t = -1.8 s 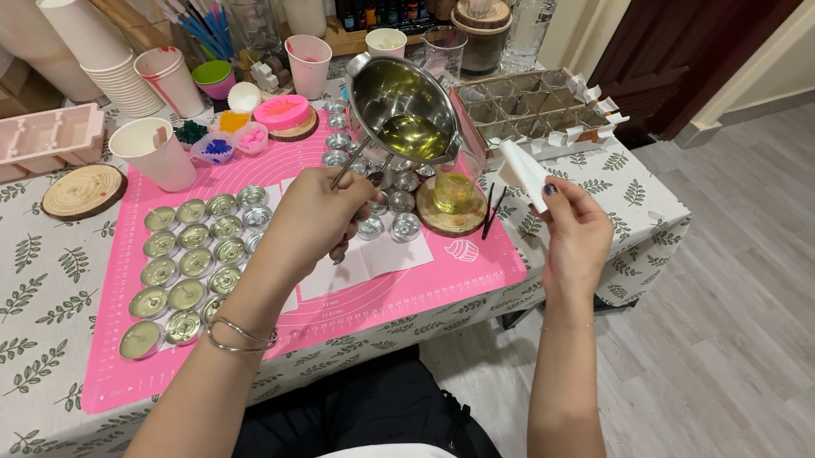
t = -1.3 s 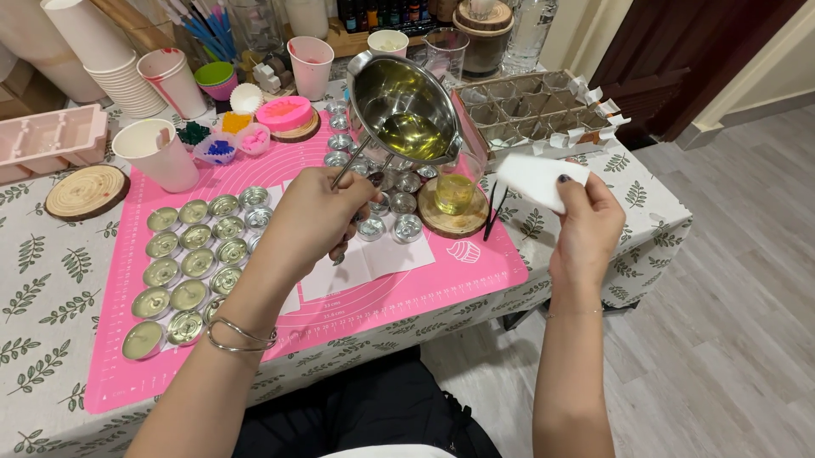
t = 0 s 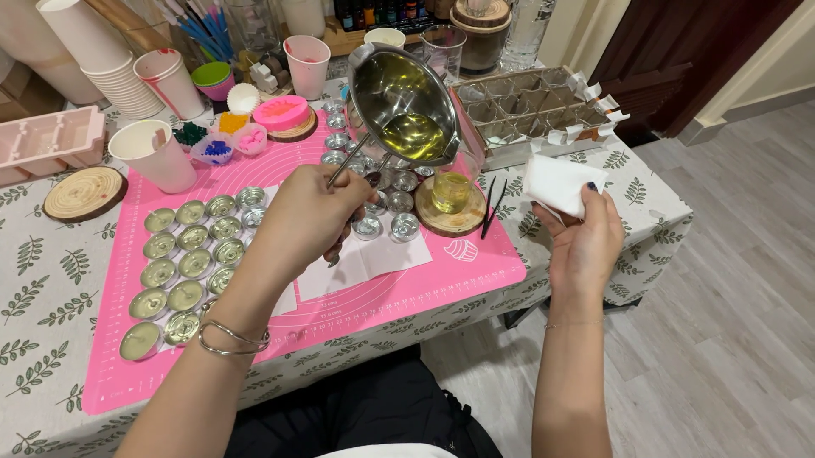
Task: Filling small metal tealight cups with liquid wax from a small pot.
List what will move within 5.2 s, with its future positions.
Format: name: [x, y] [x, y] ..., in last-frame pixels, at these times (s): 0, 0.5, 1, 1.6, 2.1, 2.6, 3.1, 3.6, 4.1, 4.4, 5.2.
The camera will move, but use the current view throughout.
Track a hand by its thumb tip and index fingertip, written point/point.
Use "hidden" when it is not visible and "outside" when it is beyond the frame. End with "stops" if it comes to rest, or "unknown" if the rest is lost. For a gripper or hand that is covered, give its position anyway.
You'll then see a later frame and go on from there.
steel melting pot: [402, 104] [403, 105] [405, 93] [366, 86] [176, 101] outside outside outside stops
folded white tissue: [563, 184] [552, 187] [485, 129] [435, 121] [280, 168] [188, 230] [156, 251] [173, 269] [285, 277] [414, 259] [176, 253]
small glass beaker: [453, 182] [453, 182] [453, 182] [453, 182] [453, 182] [453, 182] [453, 182] [453, 182] [453, 182] [453, 182] [485, 191]
left hand: [363, 187]/[369, 210] [365, 190]/[367, 212] [361, 176]/[366, 196] [333, 178]/[344, 196] [138, 229]/[167, 237] outside outside outside [268, 331]/[277, 281] [408, 325]/[412, 278] [157, 291]/[170, 273]
right hand: [589, 190]/[578, 181] [580, 184]/[576, 177] [497, 116]/[490, 110] [451, 115]/[443, 104] [288, 141]/[276, 132] [209, 220]/[199, 218] [177, 238]/[177, 241] [206, 263]/[199, 243] [324, 258]/[325, 243] [453, 254]/[453, 241] [480, 197]/[507, 154]

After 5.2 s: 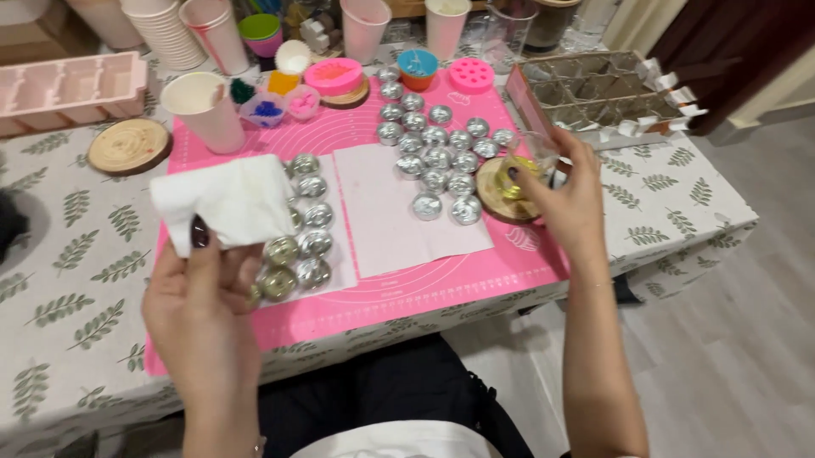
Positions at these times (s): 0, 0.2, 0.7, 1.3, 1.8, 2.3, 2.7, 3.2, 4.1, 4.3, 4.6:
folded white tissue: [224, 204] [163, 230] [156, 221] [137, 220] [127, 226] [122, 229] [123, 232] [131, 229] stops
small glass beaker: [526, 168] [520, 169] [453, 168] [360, 150] [347, 148] [344, 146] [346, 147] [345, 146] [348, 167] stops
left hand: [206, 240]/[217, 224] [134, 264]/[151, 248] [114, 248]/[149, 241] [94, 248]/[138, 237] [82, 252]/[126, 232] [74, 258]/[118, 234] [74, 260]/[117, 235] [87, 257]/[132, 236] [95, 257]/[137, 245] [87, 257]/[128, 238] [90, 257]/[132, 239]
right hand: [521, 174]/[554, 131] [524, 171]/[542, 139] [465, 161]/[469, 121] [351, 150]/[355, 113] [342, 162]/[343, 123] [343, 160]/[338, 118] [343, 158]/[339, 117] [340, 151]/[341, 118] [352, 186]/[344, 142] stops

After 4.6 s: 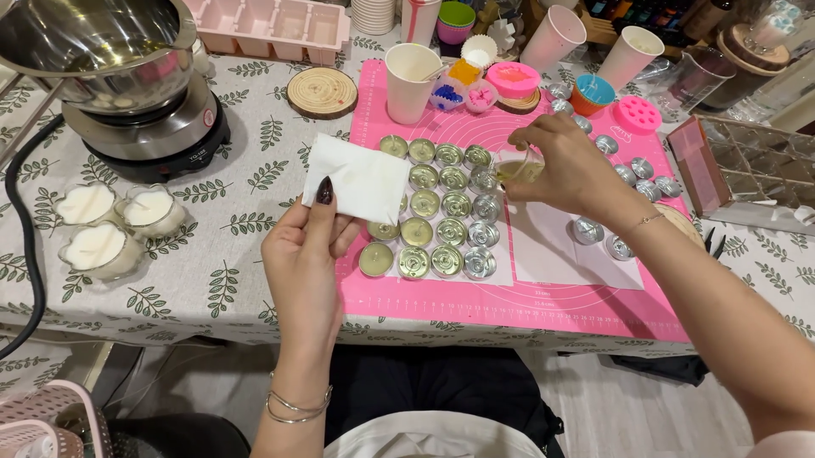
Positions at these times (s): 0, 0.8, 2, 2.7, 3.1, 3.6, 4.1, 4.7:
small glass beaker: [518, 172] [521, 165] [534, 188] [528, 192] [529, 190] stops
right hand: [514, 192]/[515, 141] [516, 185]/[517, 136] [525, 196]/[528, 155] [517, 223]/[521, 162] [522, 217]/[522, 161] stops

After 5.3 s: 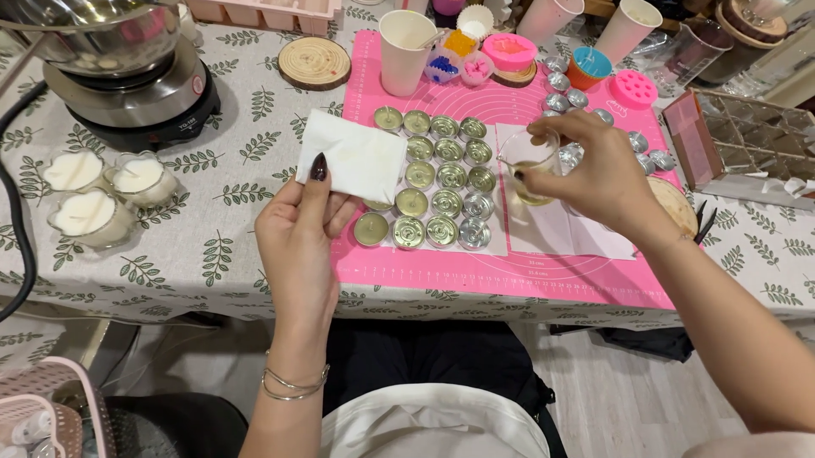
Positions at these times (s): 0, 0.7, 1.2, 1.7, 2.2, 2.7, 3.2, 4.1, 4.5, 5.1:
folded white tissue: [353, 156] [357, 161] [358, 165] [361, 167] [361, 168] [364, 169] [363, 171] [386, 173] [383, 175] [376, 177]
small glass beaker: [531, 168] [523, 198] [522, 196] [522, 196] [523, 196] [522, 197] [521, 198] [527, 214] [517, 220] [512, 219]
left hand: [318, 169]/[341, 163] [322, 171]/[348, 169] [324, 175]/[350, 175] [326, 177]/[351, 174] [327, 178]/[352, 178] [329, 179]/[353, 175] [328, 181]/[352, 174] [354, 182]/[378, 180] [350, 182]/[375, 190] [344, 187]/[368, 185]
right hand: [528, 174]/[535, 135] [515, 224]/[517, 164] [513, 225]/[518, 164] [516, 224]/[517, 165] [516, 226]/[517, 166] [516, 223]/[515, 165] [513, 227]/[513, 167] [519, 239]/[515, 184] [509, 241]/[501, 188] [505, 242]/[498, 185]

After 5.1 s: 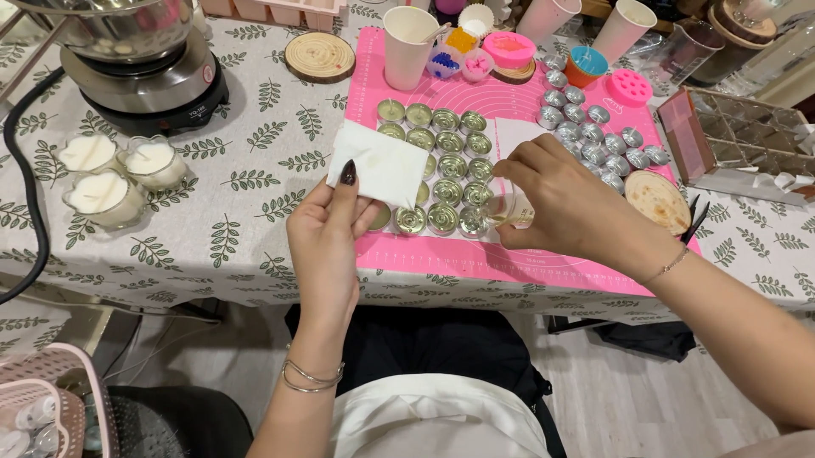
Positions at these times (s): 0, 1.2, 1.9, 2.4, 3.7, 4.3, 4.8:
folded white tissue: [378, 164] [381, 166] [476, 149] [483, 143] [395, 119] stops
small glass beaker: [511, 206] [514, 204] [533, 158] [578, 144] [716, 182] stops
metal tealight cup: hidden hidden hidden hidden [592, 181] [531, 125] [511, 119]
left hand: [347, 172]/[371, 172] [350, 176]/[375, 180] [467, 164]/[483, 157] [447, 156]/[463, 153] [365, 144]/[379, 136] [361, 142]/[374, 136] [367, 146]/[378, 134]
right hand: [504, 230]/[497, 174] [509, 227]/[503, 172] [516, 186]/[524, 133] [540, 164]/[576, 111] [569, 213]/[566, 190] [513, 153]/[515, 128] [549, 149]/[550, 123]

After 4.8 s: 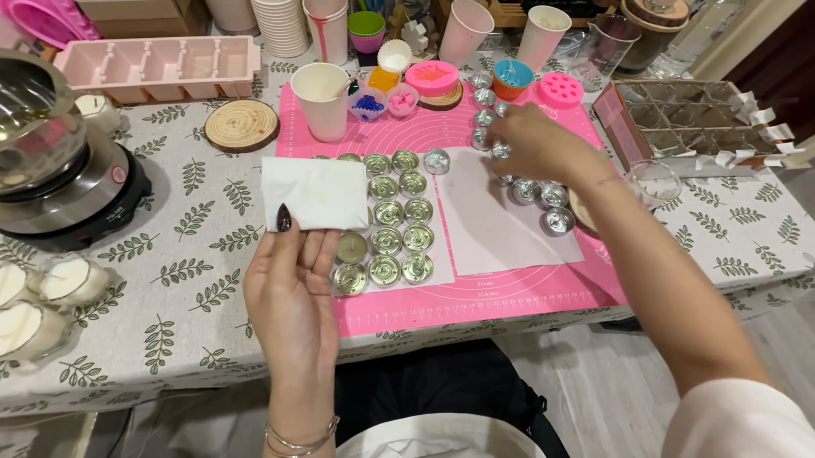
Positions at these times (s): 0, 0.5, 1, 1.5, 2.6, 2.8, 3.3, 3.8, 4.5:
metal tealight cup: [504, 176] [479, 171] [442, 186] stops
metal tealight cup: [525, 190] [527, 190] [529, 190] [531, 190] [445, 207] stops
metal tealight cup: [556, 221] [556, 221] [556, 221] [556, 221] [556, 219] [556, 219] [456, 232] [445, 228] [445, 228]
metal tealight cup: [553, 195] [553, 195] [553, 195] [553, 195] [553, 195] [553, 195] [553, 195] [541, 203] [527, 213]
left hand: [289, 225]/[300, 210] [297, 226]/[311, 209] [292, 224]/[306, 212] [301, 227]/[313, 213] [293, 228]/[310, 211] [297, 230]/[312, 214] [292, 234]/[309, 222] [288, 241]/[303, 231] [292, 237]/[308, 223]
right hand: [493, 172]/[489, 146] [478, 190]/[482, 165] [460, 193]/[469, 160] [535, 209]/[553, 178] [529, 226]/[548, 198] [550, 239]/[568, 213] [454, 251]/[469, 223] [493, 218]/[510, 195] [516, 228]/[536, 207]

